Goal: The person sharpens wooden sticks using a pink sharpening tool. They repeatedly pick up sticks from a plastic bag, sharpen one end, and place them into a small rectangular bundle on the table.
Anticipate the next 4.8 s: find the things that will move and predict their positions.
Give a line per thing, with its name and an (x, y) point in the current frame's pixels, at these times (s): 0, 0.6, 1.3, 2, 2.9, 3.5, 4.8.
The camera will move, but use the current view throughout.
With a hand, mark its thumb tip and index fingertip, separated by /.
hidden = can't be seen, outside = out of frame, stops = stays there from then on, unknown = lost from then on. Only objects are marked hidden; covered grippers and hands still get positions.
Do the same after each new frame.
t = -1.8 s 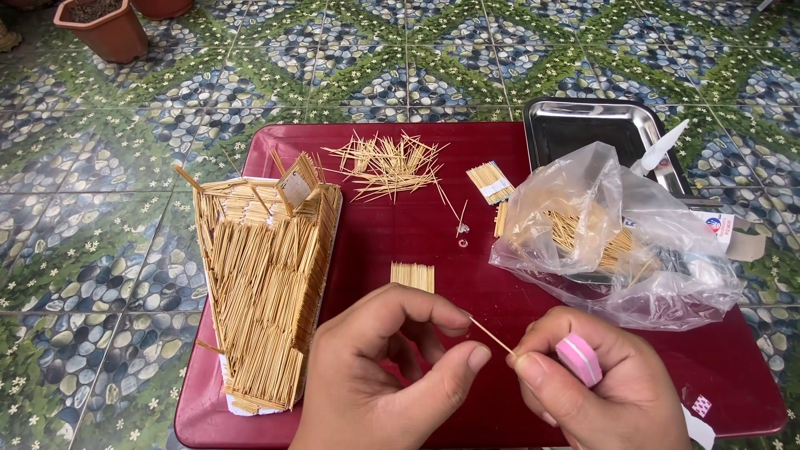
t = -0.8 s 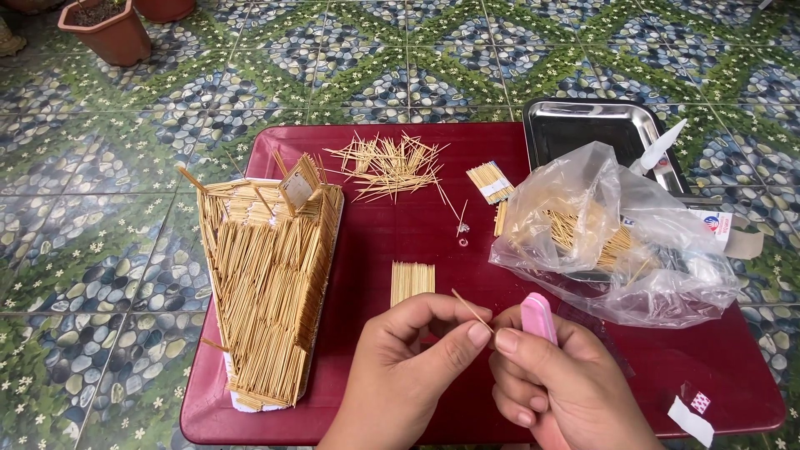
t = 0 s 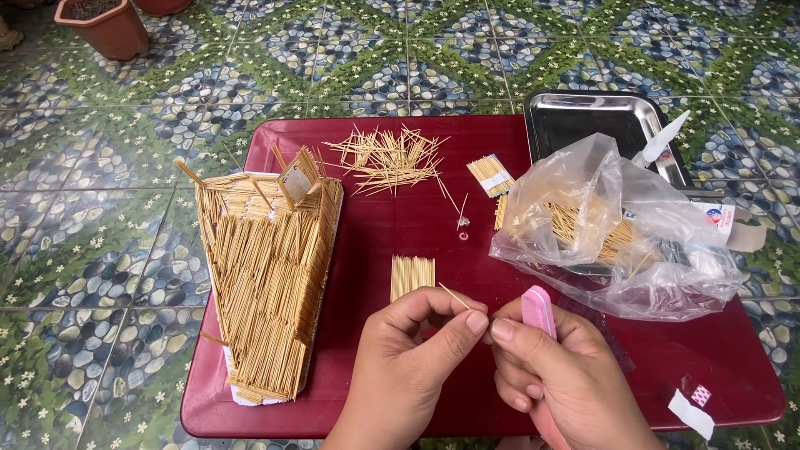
pink sharpening block: (539, 314) (546, 313) (549, 313) (545, 315) (552, 312) (553, 314) (543, 291)
thin wooden stick: (465, 304) (475, 301) (473, 304) (468, 306) (474, 305) (474, 306) (421, 238)
left hand: (483, 321)/(479, 318) (447, 326)/(459, 283) (413, 310)/(429, 280) (417, 307)/(433, 282) (418, 308)/(432, 284) (417, 308)/(434, 284) (419, 243)/(428, 241)
right hand: (496, 322)/(488, 334) (501, 318)/(504, 326) (503, 316)/(501, 328) (498, 322)/(498, 324) (509, 313)/(501, 328) (509, 314)/(498, 330) (503, 286)/(496, 285)

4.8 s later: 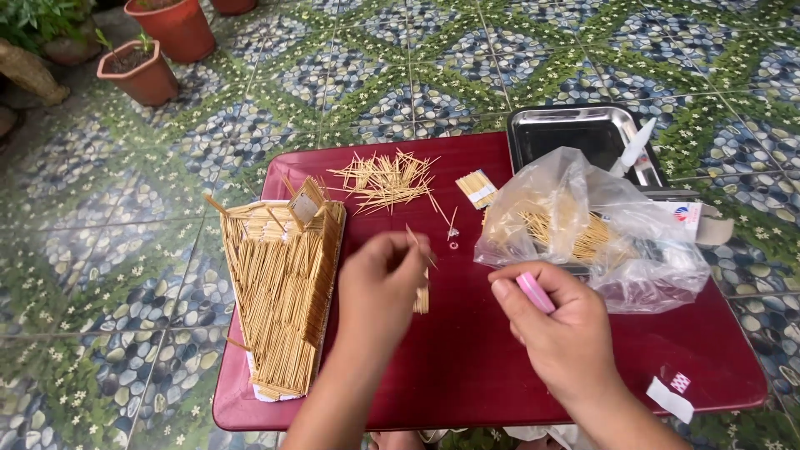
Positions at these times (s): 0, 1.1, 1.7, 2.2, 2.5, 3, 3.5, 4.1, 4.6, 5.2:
pink sharpening block: (535, 292) (570, 236) (535, 308) (489, 311) (493, 319) (508, 299) (498, 328) (518, 287) (495, 325) (498, 315)
thin wooden stick: hidden hidden (489, 285) (443, 313) (458, 321) (464, 331) (461, 332) (462, 330) (450, 322) (469, 343)
left hand: (419, 251)/(428, 249) (402, 302)/(413, 307) (481, 323)/(484, 307) (451, 308)/(458, 301) (472, 333)/(464, 327) (474, 345)/(469, 336) (467, 336)/(471, 349) (464, 331)/(478, 341) (451, 312)/(451, 328) (475, 353)/(467, 343)
right hand: (498, 289)/(491, 288) (589, 251)/(575, 245) (496, 312)/(489, 318) (499, 317)/(477, 327) (485, 329)/(465, 322) (498, 311)/(488, 293) (483, 337)/(479, 346) (506, 297)/(491, 291) (482, 334)/(468, 334) (484, 324)/(472, 319)

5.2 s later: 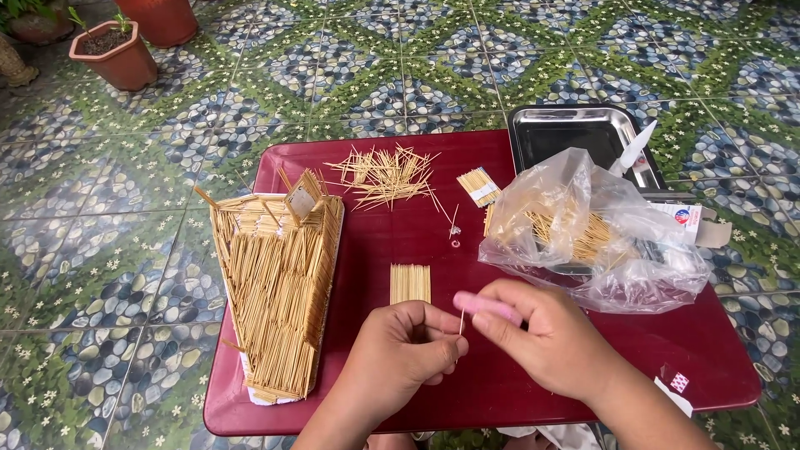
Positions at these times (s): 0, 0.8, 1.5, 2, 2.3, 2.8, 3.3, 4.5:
pink sharpening block: (486, 307) (500, 292) (515, 317) (507, 332) (504, 335) (502, 336) stops
thin wooden stick: (460, 335) (452, 323) (450, 322) (459, 326) (460, 329) stops
left hand: (465, 344)/(458, 335) (452, 324)/(461, 333) (453, 322)/(454, 332) (460, 328)/(459, 339) stops
right hand: (473, 316)/(463, 312) (486, 300)/(484, 309) (477, 338)/(479, 295) (465, 368)/(462, 287) (466, 370)/(460, 293) (462, 373)/(460, 298) (465, 376)/(461, 298) (469, 372)/(458, 299)

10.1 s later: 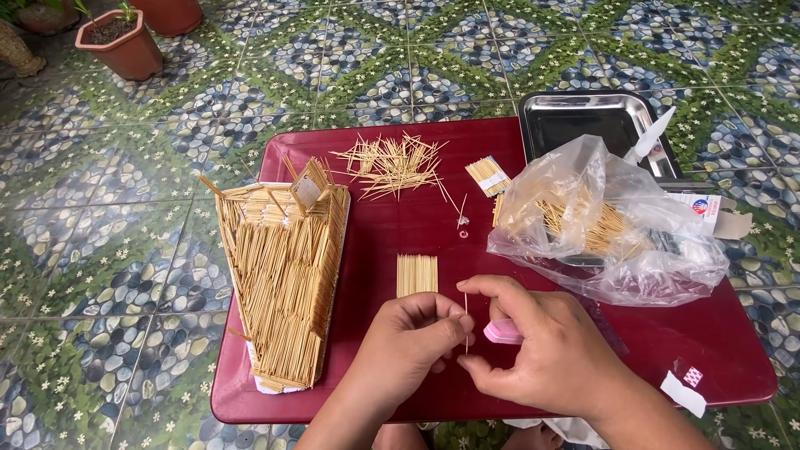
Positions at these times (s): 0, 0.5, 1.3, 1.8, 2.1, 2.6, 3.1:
pink sharpening block: (504, 331) (502, 330) (502, 333) (507, 328) (525, 309) (525, 310) (525, 316)
thin wooden stick: (466, 323) (466, 322) (467, 324) (460, 316) (447, 297) (453, 296) (462, 299)
left hand: (467, 320)/(463, 330) (468, 320)/(464, 330) (469, 322)/(465, 331) (463, 313)/(456, 325) (444, 290)/(439, 297) (454, 301)/(441, 289) (452, 300)/(433, 299)
right hand: (472, 362)/(467, 291) (473, 359)/(467, 291) (471, 362)/(467, 292) (469, 361)/(469, 268) (472, 327)/(470, 299) (477, 315)/(484, 321) (485, 308)/(487, 307)

